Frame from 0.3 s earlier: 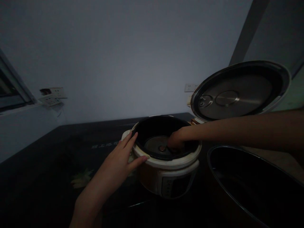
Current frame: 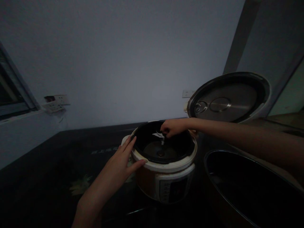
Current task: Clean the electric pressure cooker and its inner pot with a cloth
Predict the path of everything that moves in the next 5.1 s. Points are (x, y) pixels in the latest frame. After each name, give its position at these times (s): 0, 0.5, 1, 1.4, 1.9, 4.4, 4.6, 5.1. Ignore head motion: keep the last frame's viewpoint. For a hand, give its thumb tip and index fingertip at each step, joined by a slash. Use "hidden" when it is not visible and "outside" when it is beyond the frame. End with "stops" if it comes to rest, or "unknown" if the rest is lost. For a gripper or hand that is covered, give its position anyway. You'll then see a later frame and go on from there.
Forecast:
black and white cleaning cloth: (161, 137) (182, 150) (176, 145) (185, 110) (218, 105) (232, 90) (231, 90) (237, 103)
left hand: (144, 157)/(137, 137) (164, 169)/(163, 144) (179, 144)/(166, 134) (181, 106)/(183, 102) (218, 103)/(219, 97) (237, 92)/(239, 84) (236, 93)/(237, 83) (236, 111)/(249, 98)
right hand: (169, 138)/(169, 138) (185, 157)/(186, 157) (202, 162)/(188, 151) (303, 98)/(292, 94) (257, 92)/(253, 84) (254, 97)/(253, 81) stops

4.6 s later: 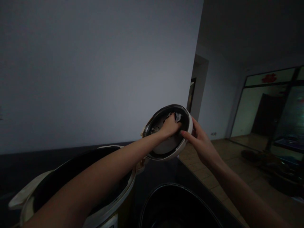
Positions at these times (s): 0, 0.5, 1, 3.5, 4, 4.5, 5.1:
black and white cleaning cloth: (176, 119) (176, 133) (167, 148) hidden (163, 134) (157, 134) (157, 135)
left hand: (179, 123)/(181, 113) (175, 142)/(186, 128) (159, 157)/(172, 145) unknown

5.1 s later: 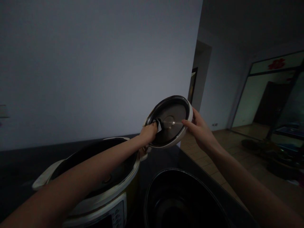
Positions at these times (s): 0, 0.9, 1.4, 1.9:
black and white cleaning cloth: (158, 126) (164, 121) (166, 128) (170, 138)
left hand: (159, 132)/(157, 127) (165, 129)/(166, 121) unknown

